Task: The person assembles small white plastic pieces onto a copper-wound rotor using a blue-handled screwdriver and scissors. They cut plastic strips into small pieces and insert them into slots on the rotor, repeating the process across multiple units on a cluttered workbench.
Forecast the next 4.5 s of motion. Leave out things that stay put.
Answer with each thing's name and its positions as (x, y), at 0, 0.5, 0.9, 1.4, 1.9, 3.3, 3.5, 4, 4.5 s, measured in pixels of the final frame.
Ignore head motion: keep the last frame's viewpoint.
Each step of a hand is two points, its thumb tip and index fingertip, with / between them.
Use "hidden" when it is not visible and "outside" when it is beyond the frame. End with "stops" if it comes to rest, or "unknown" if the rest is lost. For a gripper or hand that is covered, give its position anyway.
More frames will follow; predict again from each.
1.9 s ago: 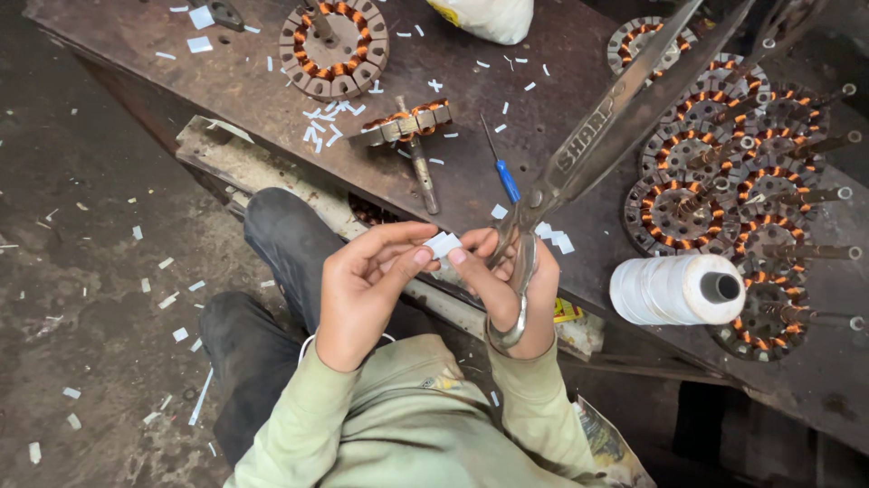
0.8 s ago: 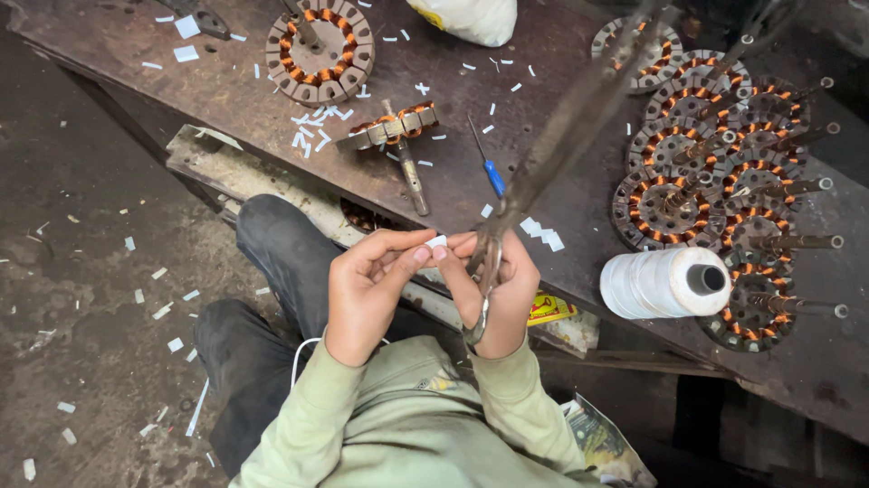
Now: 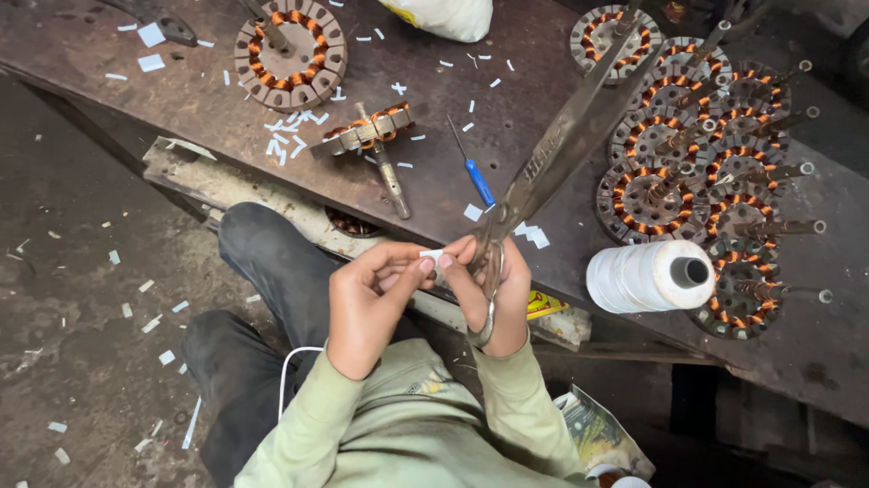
large metal scissors: (508, 214) (544, 251) (486, 298) (428, 300) (424, 308) (437, 315) (488, 329) (500, 321) (509, 314)
small white plastic piece: (430, 256) (443, 238) (452, 225) (428, 259) (428, 268) (439, 245) (498, 235) (464, 230) (425, 223)
left hand: (427, 261)/(428, 247) (441, 229)/(445, 225) (445, 233)/(444, 223) (429, 264)/(429, 254) (430, 276)/(430, 266) (441, 248)/(443, 239) (493, 230)/(497, 225) (471, 216)/(496, 203) (412, 182)/(430, 171)
right hand: (444, 260)/(462, 262) (493, 274)/(509, 275) (443, 335)/(454, 324) (393, 345)/(418, 321) (402, 343)/(409, 319) (412, 338)/(425, 336) (446, 344)/(457, 354) (463, 331)/(470, 336) (470, 326)/(476, 334)

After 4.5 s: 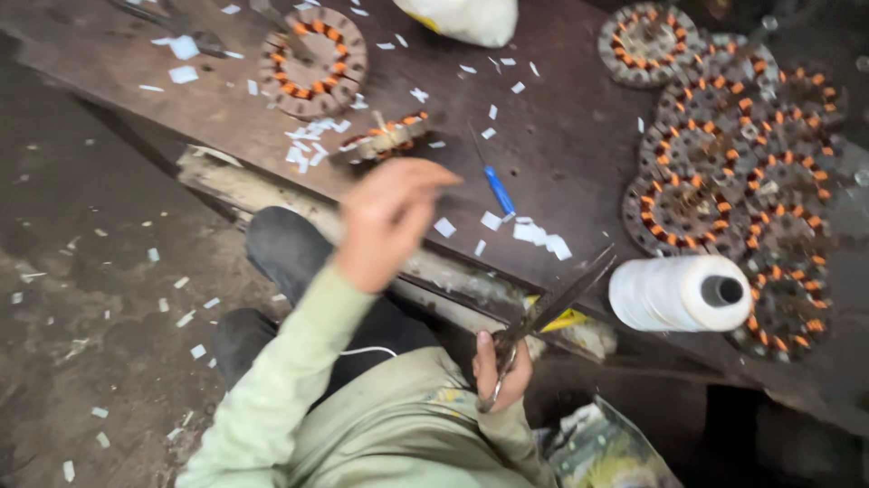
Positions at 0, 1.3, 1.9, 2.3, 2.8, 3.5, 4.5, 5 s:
large metal scissors: (523, 325) hidden (423, 285) (417, 269) (438, 294) (427, 290) (421, 264) (427, 264)
small white plastic piece: (183, 75) (179, 66) (283, 220) (348, 318) (362, 315) (360, 315) (375, 312) (381, 308)
left hand: (421, 196)/(439, 185) (193, 71)/(179, 47) (271, 225)/(265, 219) (349, 314)/(356, 307) (365, 321)/(368, 305) (357, 310)/(365, 292) (373, 307)/(378, 291) (382, 309)/(382, 287)

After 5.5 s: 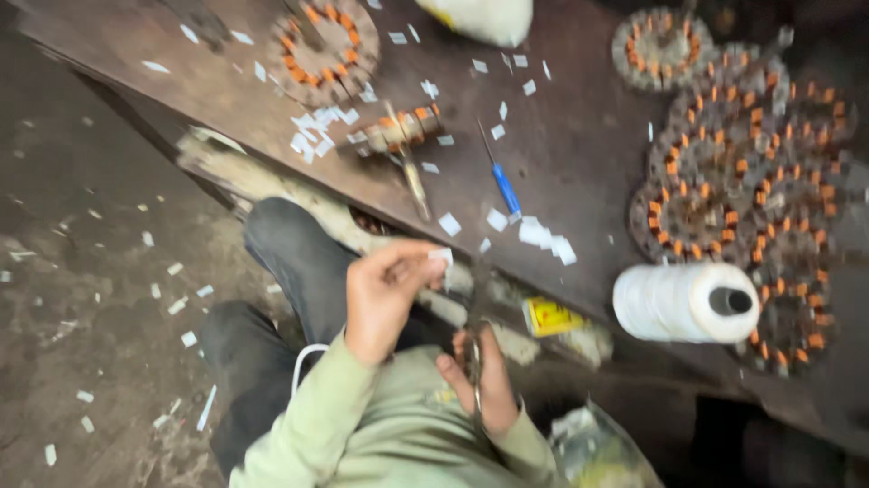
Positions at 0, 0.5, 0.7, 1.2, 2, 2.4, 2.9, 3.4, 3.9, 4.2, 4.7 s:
large metal scissors: (475, 319) (457, 321) (456, 321) (451, 324) (601, 147) (598, 153) (586, 144) stops
copper-wound rotor with shaft: (398, 129) (398, 129) (398, 129) (398, 129) (398, 129) (398, 129) (398, 129) (413, 137) (411, 141) (414, 141) (422, 138)
small white plastic piece: (441, 258) (452, 281) (448, 287) (444, 284) hidden hidden (475, 224) (438, 154) (422, 150) (416, 145) (416, 144)
left hand: (433, 270)/(434, 258) (448, 288)/(449, 277) (447, 294)/(450, 282) (444, 296)/(446, 283) (508, 240)/(503, 233) (553, 191)/(550, 187) (472, 214)/(481, 202) (408, 165)/(396, 111) (406, 156)/(400, 124) (403, 152)/(398, 121) (404, 149)/(402, 117)
right hand: (436, 356)/(453, 346) (428, 369)/(452, 354) (426, 368)/(454, 358) (438, 365)/(452, 371) (588, 186)/(605, 186) (590, 196)/(618, 179) (489, 224)/(490, 211) (460, 167)/(455, 155) (439, 171)/(430, 149) (429, 170)/(421, 148) (422, 174)/(414, 155)

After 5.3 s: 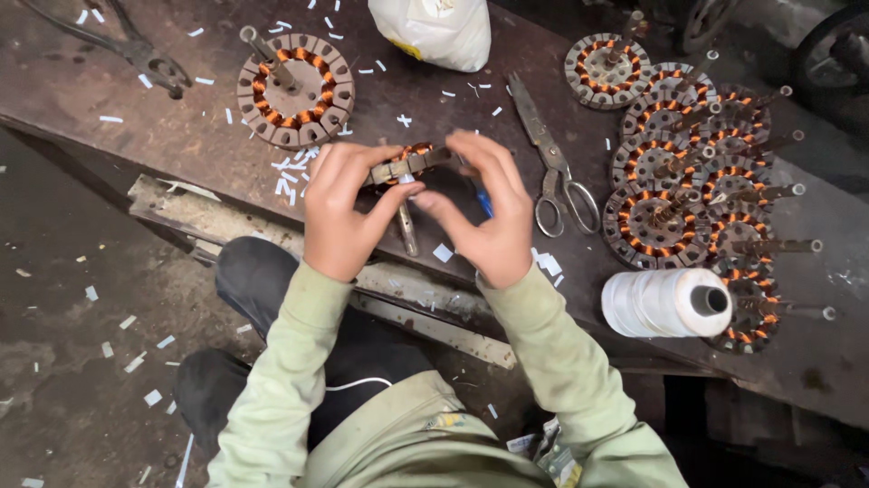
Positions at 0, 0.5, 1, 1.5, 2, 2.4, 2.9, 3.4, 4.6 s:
blue-handled screwdriver: (482, 198) (482, 198) (482, 198) (482, 198) (532, 187) (523, 195) (503, 176) (527, 173) (467, 219)
copper-wound rotor with shaft: (401, 165) (400, 174) (403, 185) (404, 178) (401, 170) (410, 169) (409, 171) (393, 174) (386, 175)
left hand: (412, 184)/(394, 151) (401, 184)/(393, 151) (403, 197)/(398, 157) (419, 194)/(402, 150) (419, 184)/(403, 155) (431, 185)/(413, 157) (431, 187)/(413, 160) (423, 188)/(405, 160) (409, 195)/(389, 166)
right hand: (427, 198)/(448, 152) (409, 187)/(428, 145) (424, 196)/(444, 145) (501, 193)/(512, 190) (528, 198)/(538, 197) (530, 191)/(541, 191) (501, 172)/(513, 170) (528, 161)/(533, 158) (394, 264)/(386, 231)

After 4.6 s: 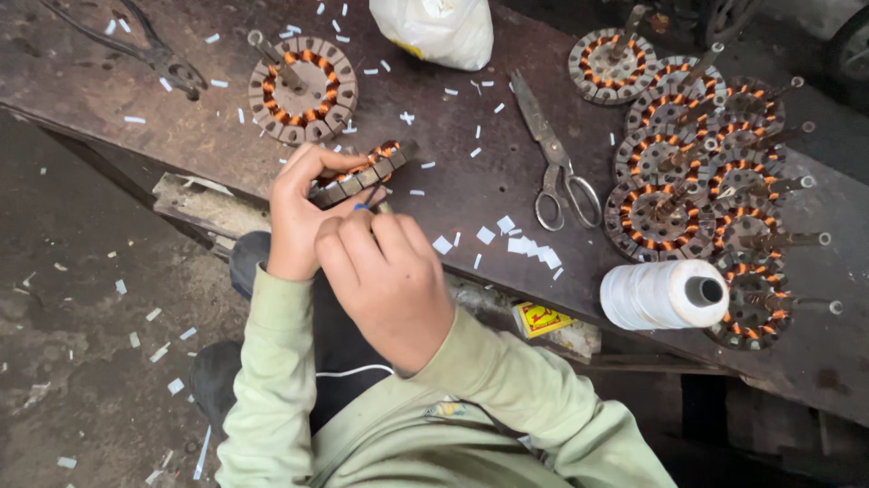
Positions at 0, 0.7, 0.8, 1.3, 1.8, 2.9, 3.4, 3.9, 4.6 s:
blue-handled screwdriver: (363, 206) (469, 167) (454, 165) stops
small white plastic piece: (441, 245) (441, 245) (441, 245) (420, 191) (391, 186) (387, 183) (388, 179) hidden hidden
right hand: (350, 257)/(338, 225) (463, 224)/(456, 209) (450, 245)/(444, 229) (428, 197)/(427, 186) (412, 192)/(405, 185) (394, 208)/(388, 195) (402, 190)/(412, 157) (372, 197)/(385, 152) (374, 196)/(394, 149)

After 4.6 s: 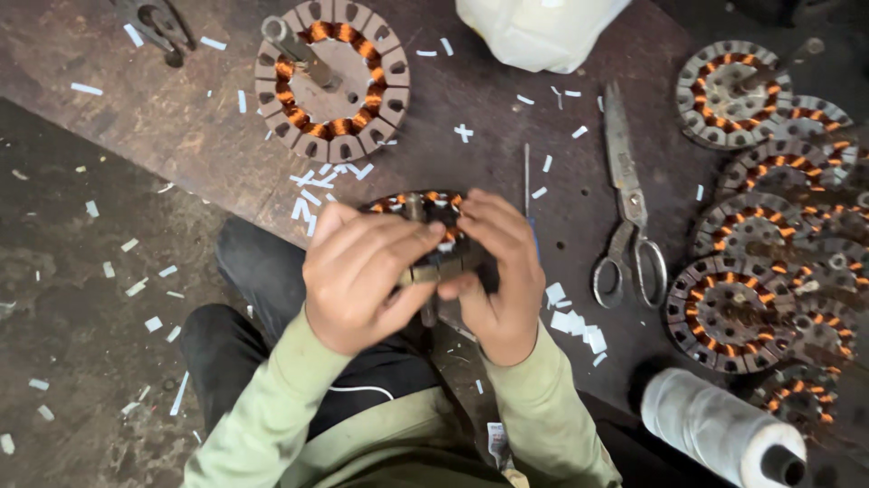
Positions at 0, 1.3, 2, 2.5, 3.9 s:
blue-handled screwdriver: (531, 225) (571, 320) (570, 299) (631, 275) (604, 346)
copper-wound rotor with shaft: (428, 244) (426, 211) (450, 216) (452, 215) (419, 213)
left hand: (438, 269)/(426, 230) (432, 235)/(417, 190) (464, 242)/(464, 204) (470, 238)/(462, 202) (427, 235)/(415, 203)
right hand: (432, 279)/(470, 210) (591, 320)/(610, 281) (592, 301)/(615, 286) (607, 262)/(647, 251) (581, 324)/(586, 307)

